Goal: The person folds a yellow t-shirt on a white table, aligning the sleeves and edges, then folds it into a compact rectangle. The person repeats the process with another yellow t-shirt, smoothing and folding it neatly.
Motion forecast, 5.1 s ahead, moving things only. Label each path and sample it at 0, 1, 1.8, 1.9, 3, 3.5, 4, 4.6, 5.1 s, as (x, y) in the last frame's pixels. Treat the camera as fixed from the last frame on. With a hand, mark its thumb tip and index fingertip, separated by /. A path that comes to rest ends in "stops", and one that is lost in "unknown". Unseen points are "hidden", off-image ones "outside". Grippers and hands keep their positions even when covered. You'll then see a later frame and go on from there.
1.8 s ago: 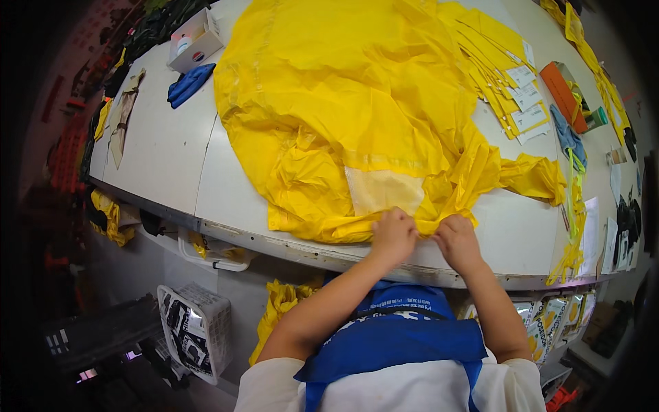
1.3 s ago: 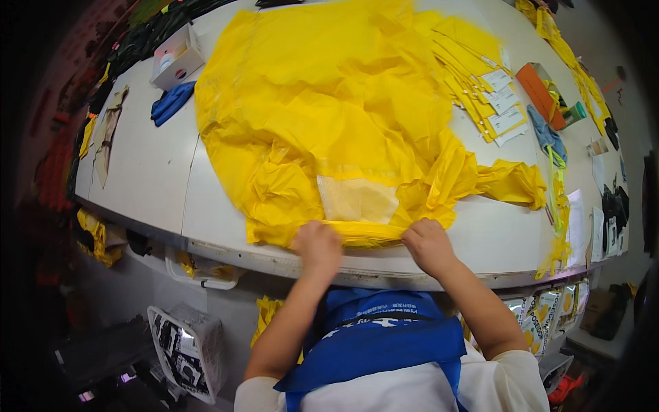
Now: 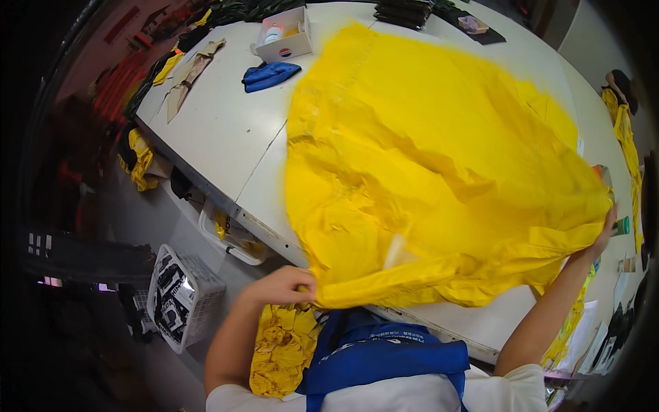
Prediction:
yellow raincoat-like shirt: (432, 175) (468, 195) (434, 193) (434, 193) (416, 188) (413, 189) (411, 190) (421, 190) (424, 192)
left hand: (314, 302)/(308, 297) (418, 199)/(424, 164) (308, 205)/(300, 198) (326, 212)/(318, 205) (404, 256)/(405, 241) (398, 257)/(402, 249) (405, 264)/(409, 255) (371, 228)/(369, 221) (380, 225)/(377, 216)
right hand: (609, 205)/(605, 186) (488, 281)/(502, 252) (428, 263)/(430, 256) (426, 254)/(431, 245) (425, 237)/(429, 228) (419, 250)/(411, 238) (411, 248)/(409, 240) (387, 254)/(389, 251) (387, 253)/(390, 250)

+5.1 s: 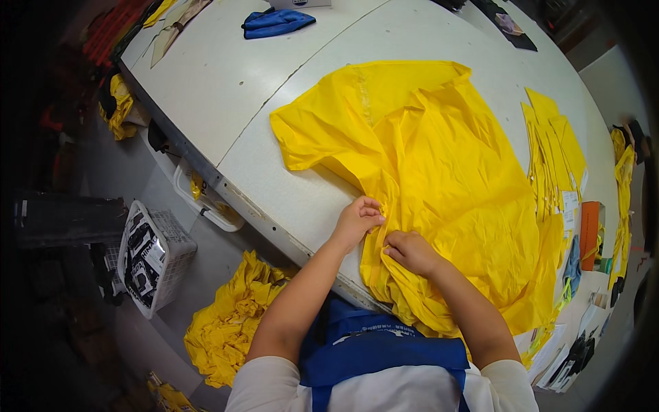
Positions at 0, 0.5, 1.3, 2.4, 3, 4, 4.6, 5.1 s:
yellow raincoat-like shirt: (438, 191) (434, 193) (436, 196) (472, 219) (483, 243) (491, 261) (426, 233) (436, 254)
left hand: (383, 218)/(380, 206) (376, 214)/(374, 210) (361, 212)/(357, 208) (430, 271)/(439, 261) (391, 250)/(389, 239) (305, 114)/(310, 70) (300, 175)/(319, 110) (333, 239)/(377, 153)
right hand: (386, 251)/(390, 247) (383, 251)/(386, 248) (385, 257)/(386, 252) (447, 265)/(450, 257) (532, 283)/(552, 279) (539, 330)/(546, 312) (398, 333)/(397, 315) (376, 226)/(367, 238)

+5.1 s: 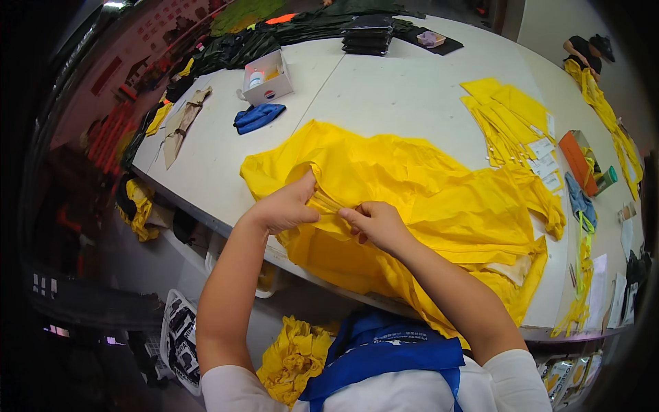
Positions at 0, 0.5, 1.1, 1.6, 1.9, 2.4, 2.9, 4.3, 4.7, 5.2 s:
yellow raincoat-like shirt: (396, 216) (424, 194) (421, 237) (410, 238) (411, 240) (399, 234) (407, 234) (404, 229) (370, 237) (370, 237)
left hand: (319, 218)/(332, 168) (265, 108)/(274, 93) (310, 199)/(301, 172) (433, 287)/(430, 284) (434, 288)/(428, 285) (431, 283)/(424, 278) (370, 274)/(368, 269) (325, 290)/(324, 285) (337, 296)/(334, 291) (335, 254)/(336, 256)
right hand: (349, 212)/(350, 226) (511, 266)/(514, 277) (499, 297)/(502, 294) (487, 298)/(490, 297) (486, 297)/(490, 296) (497, 294)/(503, 293) (433, 280)/(437, 277) (448, 278)/(450, 274) (361, 294)/(355, 282) (350, 288)/(340, 281)

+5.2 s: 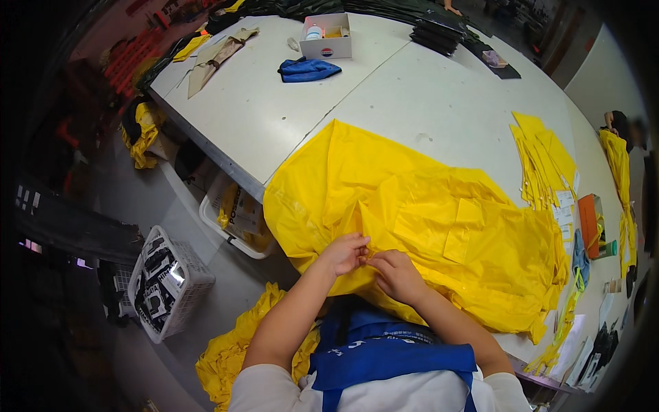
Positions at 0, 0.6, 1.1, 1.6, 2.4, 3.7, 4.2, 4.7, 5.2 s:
yellow raincoat-like shirt: (412, 229) (409, 227) (426, 231) (439, 234) (448, 234) (461, 227) (465, 226) (457, 213) (440, 206)
left hand: (368, 236)/(368, 238) (377, 253)/(373, 251) (366, 266)/(361, 255) (346, 284)/(349, 262) (330, 286)/(332, 273) (335, 243)/(328, 218) (340, 223)/(331, 194) (414, 119)/(411, 93) (402, 250)/(384, 243)
right hand: (378, 276)/(372, 267) (380, 265)/(385, 261) (419, 247)/(435, 235) (449, 232)/(466, 223) (469, 242)/(480, 224) (501, 234)/(505, 227) (512, 233)/(514, 227) (502, 263)/(499, 264) (443, 249)/(448, 246)

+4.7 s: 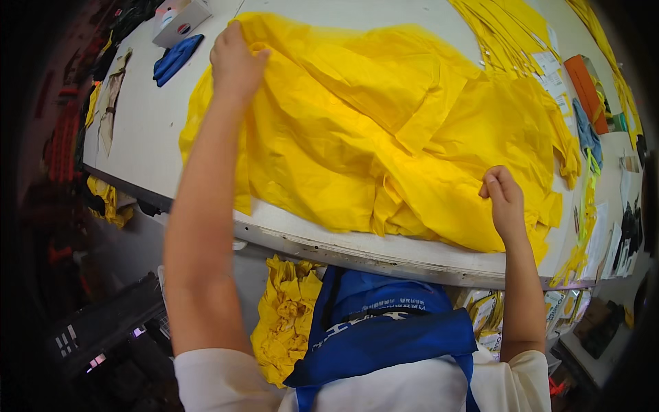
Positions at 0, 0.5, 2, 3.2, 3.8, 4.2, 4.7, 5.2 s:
yellow raincoat-like shirt: (386, 139) (368, 129) (396, 129) (376, 126) (397, 142) (434, 148) (413, 161) (419, 157)
left hand: (261, 51)/(237, 26) (339, 207)/(321, 201) (401, 109)/(397, 104) (421, 131)/(417, 128) (444, 103)/(455, 102) (484, 83)/(499, 79) (470, 60)/(474, 91) (486, 36)/(501, 71)
right hand: (478, 189)/(475, 192) (391, 185)/(400, 177) (452, 99)/(451, 79) (477, 131)/(474, 124) (525, 179)/(552, 136) (480, 273)/(495, 170) (502, 197)/(505, 204) (518, 199)/(509, 195)

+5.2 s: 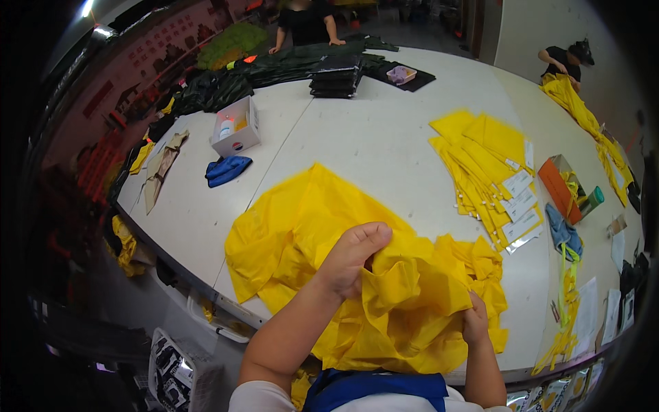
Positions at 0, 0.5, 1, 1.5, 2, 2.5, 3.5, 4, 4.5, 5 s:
yellow raincoat-like shirt: (371, 283) (449, 240) (463, 230) (416, 217) (450, 210) (474, 49) (444, 80) (444, 80) hidden hidden
left hand: (388, 226)/(394, 242) (510, 164)/(537, 182) (429, 181)/(413, 139) (418, 241)/(417, 210) (479, 239)/(466, 199) (458, 72)/(442, 44) (334, 315)/(332, 297) (314, 376)/(302, 365) outside outside
right hand: (457, 306)/(450, 304) (439, 312)/(459, 260) (493, 240)/(494, 216) (426, 192)/(434, 175) (433, 282)/(478, 258) (500, 84)/(527, 84) (426, 221)/(438, 200) (369, 334)/(366, 316) (380, 327)/(375, 306) (326, 375)/(325, 360)

